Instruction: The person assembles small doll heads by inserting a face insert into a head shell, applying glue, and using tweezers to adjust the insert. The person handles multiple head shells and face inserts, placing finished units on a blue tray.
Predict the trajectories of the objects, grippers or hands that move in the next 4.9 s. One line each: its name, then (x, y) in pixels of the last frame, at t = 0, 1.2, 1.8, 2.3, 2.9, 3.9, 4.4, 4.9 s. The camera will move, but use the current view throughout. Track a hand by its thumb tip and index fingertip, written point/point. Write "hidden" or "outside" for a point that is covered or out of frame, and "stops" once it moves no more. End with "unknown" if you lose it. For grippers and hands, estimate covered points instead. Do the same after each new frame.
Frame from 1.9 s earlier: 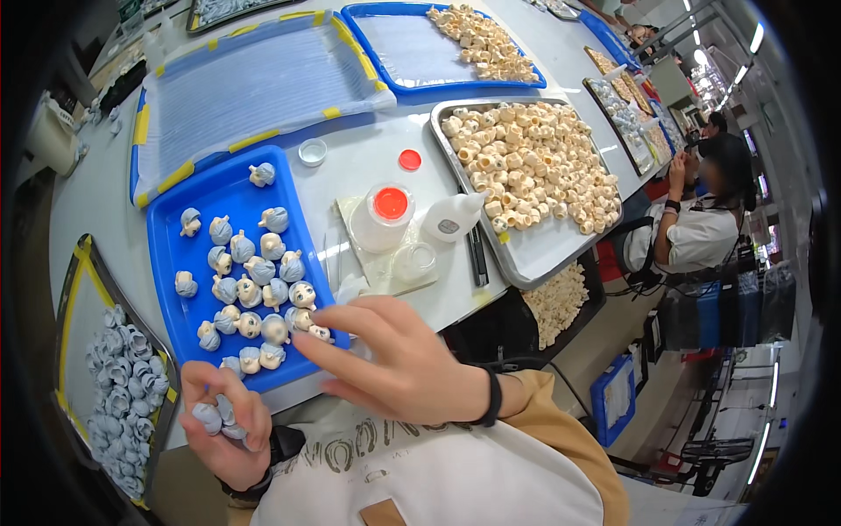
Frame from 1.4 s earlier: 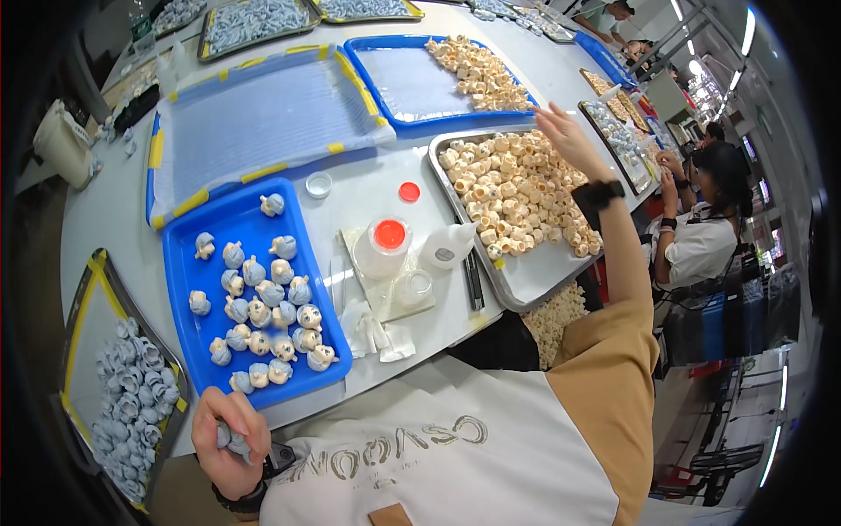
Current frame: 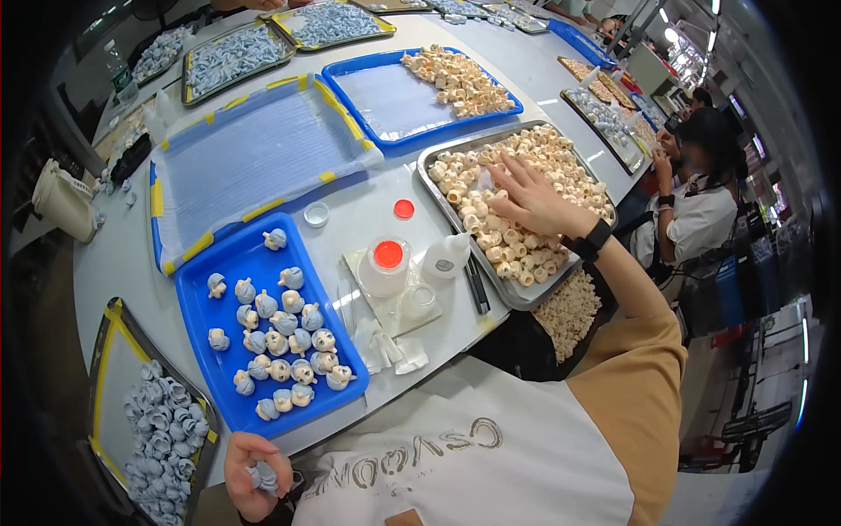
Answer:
bunch of light blue head shells: (264, 476) (233, 462) (228, 464) (229, 458) (219, 461) (221, 467) (220, 471) (210, 472)
left hand: (241, 469)/(270, 439) (206, 442)/(234, 426) (203, 445)/(228, 428) (203, 438)/(229, 424) (191, 442)/(219, 427) (190, 452)/(220, 431) (191, 459)/(221, 437) (181, 457)/(205, 438)
right hand: (493, 203)/(491, 160) (505, 208)/(509, 169) (499, 212)/(504, 168) (478, 155)/(475, 127) (529, 144)/(523, 122) (507, 132)/(525, 114) (515, 125)/(519, 114) (551, 161)/(547, 141)

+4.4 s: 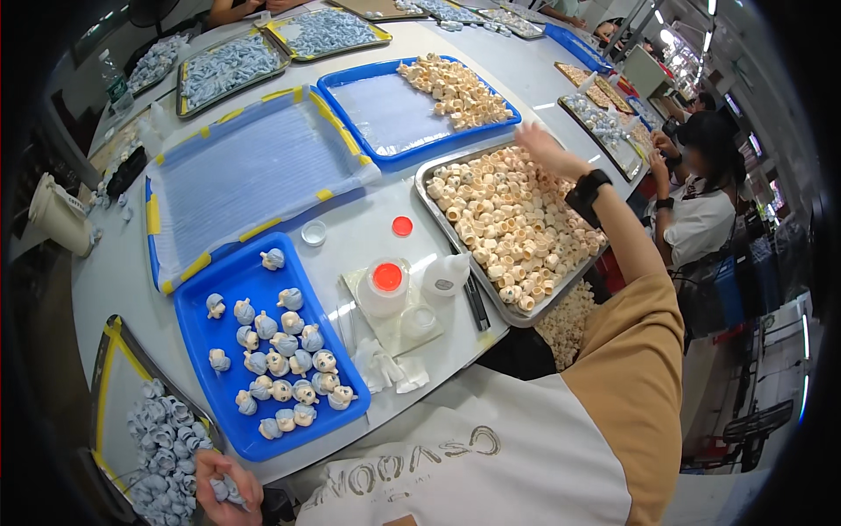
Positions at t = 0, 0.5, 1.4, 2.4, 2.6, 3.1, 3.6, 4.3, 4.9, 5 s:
right hand: (512, 136)/(516, 125) (549, 172)/(545, 152) (570, 214)/(579, 192) (566, 209)/(564, 196) (550, 218)/(544, 202) (526, 251)/(522, 214) (548, 185)/(553, 169) (584, 193)/(583, 182) (568, 216)/(572, 194) (584, 212)/(574, 191)

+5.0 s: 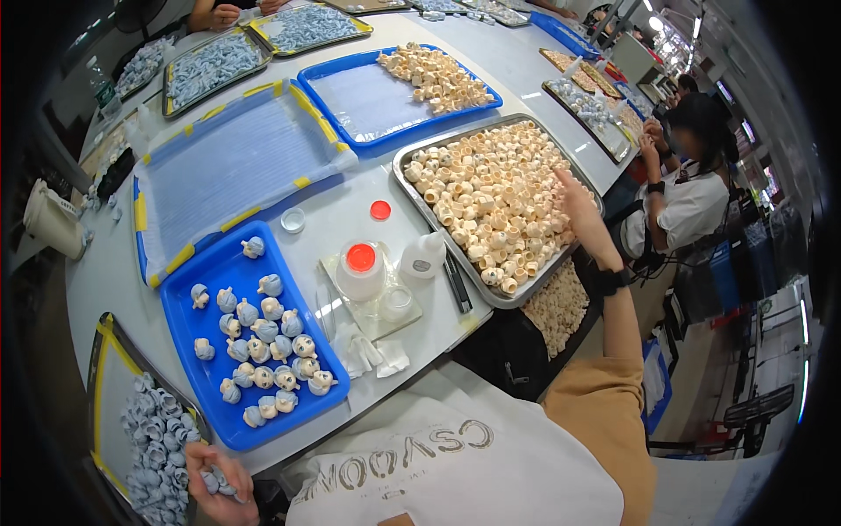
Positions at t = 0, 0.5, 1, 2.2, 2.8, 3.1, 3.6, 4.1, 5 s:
bunch of light blue head shells: (218, 481) (221, 481) (223, 482) (218, 480) (309, 469) (311, 463) (279, 457) (280, 454) (285, 437)
cream doll face insert: hidden hidden hidden hidden (318, 459) (309, 440) (415, 294) (397, 305) (298, 421)
light blue head shell: hidden hidden hidden hidden (309, 463) (301, 442) (267, 419) (275, 421) (297, 420)
left hand: (193, 468)/(210, 449) (189, 476)/(213, 448) (192, 473)/(214, 452) (190, 469)/(215, 460) (339, 472)/(342, 464) (295, 437)/(348, 428) (260, 424)/(296, 388) (269, 432)/(305, 393) (325, 443)/(311, 397)
right hand: (568, 192)/(559, 171) (530, 226)/(531, 195) (493, 242)/(500, 195) (514, 139)/(510, 126) (353, 470)/(322, 454) (360, 434)/(325, 419) (445, 294)/(434, 271) (425, 305)/(414, 282) (338, 430)/(319, 408)

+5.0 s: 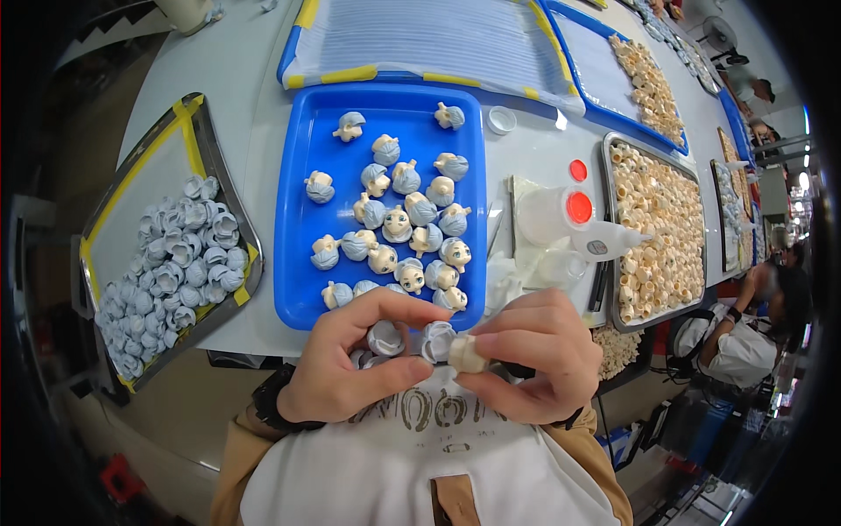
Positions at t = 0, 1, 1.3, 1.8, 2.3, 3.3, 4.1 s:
bunch of light blue head shells: (380, 345) (399, 365) (402, 367) (390, 355) (321, 334) (366, 348) (325, 343)
cream doll face insert: (467, 352) (454, 349) (455, 353) (449, 361) (467, 314) (447, 299) (447, 299)
light blue head shell: (438, 342) (443, 357) (443, 360) (432, 354) (456, 311) (442, 292) (442, 292)
left hand: (430, 375)/(443, 314) (434, 361)/(438, 350) (437, 362)/(443, 351) (429, 378)/(446, 336) (300, 292)/(341, 273) (373, 331)/(400, 272) (328, 356)/(351, 344)
right hand: (457, 368)/(481, 341) (418, 378)/(447, 320) (419, 384)/(443, 324) (433, 376)/(443, 333) (471, 328)/(478, 298) (647, 292)/(663, 273) (648, 357)/(657, 355)

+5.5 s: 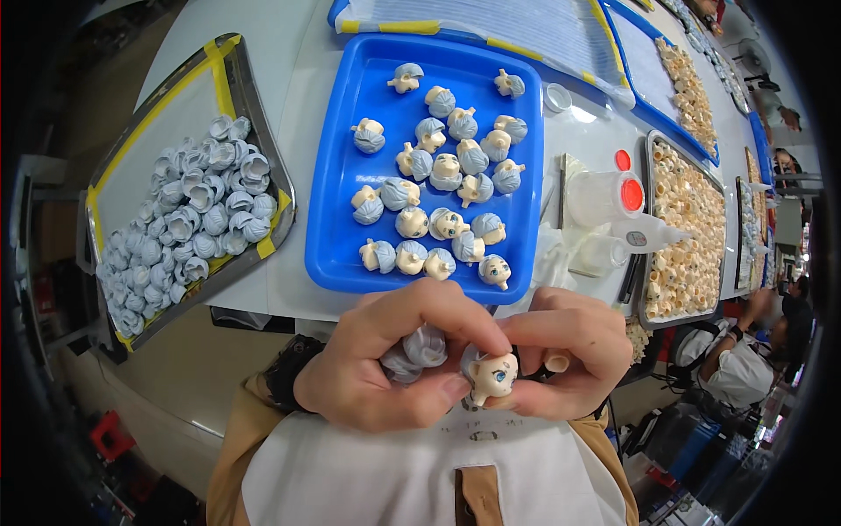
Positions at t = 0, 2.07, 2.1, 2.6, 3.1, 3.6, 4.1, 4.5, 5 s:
bunch of light blue head shells: (413, 352) (381, 334) (381, 333) (380, 337) (382, 338) (386, 337) (394, 336) stops
cream doll face insert: (494, 376) (431, 338) (430, 336) (440, 327) stops
light blue head shell: (472, 363) (405, 330) (405, 328) (411, 325) (414, 329) stops
metal tweezers: hidden hidden hidden (499, 312) (564, 339) (578, 335) (662, 370) stops
left hand: (453, 385)/(511, 336) (407, 388)/(431, 298) (406, 391)/(431, 299) (412, 369)/(440, 293) (412, 371)/(441, 296) (419, 369)/(446, 293) (426, 367)/(443, 295) (427, 371)/(442, 294) (426, 366)/(438, 288)
right hand: (479, 391)/(496, 339) (516, 334)/(506, 314) (514, 333)/(503, 315) (515, 338)/(509, 323) (570, 389)/(594, 389) (559, 342)/(579, 335) (679, 385)/(698, 362) (681, 386)/(696, 361) (674, 383)/(695, 361)

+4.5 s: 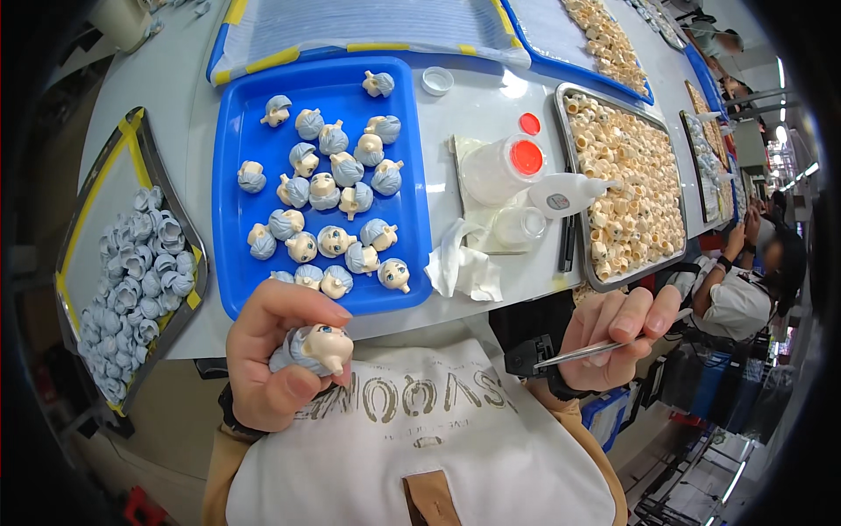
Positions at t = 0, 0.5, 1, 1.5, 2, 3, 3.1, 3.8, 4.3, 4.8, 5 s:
bunch of light blue head shells: (281, 358) (280, 356) (281, 354) (282, 351) (311, 355) (338, 375) stops
cream doll face insert: (328, 346) (326, 343) (327, 340) (331, 335) (376, 344) (422, 391) stops
light blue head shell: (302, 347) (300, 345) (302, 343) (304, 339) (347, 348) (395, 395) stops
metal tweezers: (607, 345) (604, 343) (626, 271) (617, 263) (619, 300) (540, 419) (539, 419) (537, 420) stops
left hand: (302, 388)/(329, 312) (301, 383)/(326, 307) (300, 379)/(328, 306) (302, 371)/(330, 299) (372, 402)/(365, 306) (404, 455)/(418, 363) (403, 453)/(416, 366) (403, 450)/(417, 370) unknown
right hand: (637, 354)/(654, 320) (628, 352)/(651, 321) (615, 265)/(637, 263) (606, 256)/(622, 251) (634, 312)/(671, 305) (550, 438)/(619, 421) (544, 435)/(619, 421) (537, 438)/(612, 425) (532, 418)/(614, 426) (529, 421)/(608, 427) (527, 432)/(608, 429)

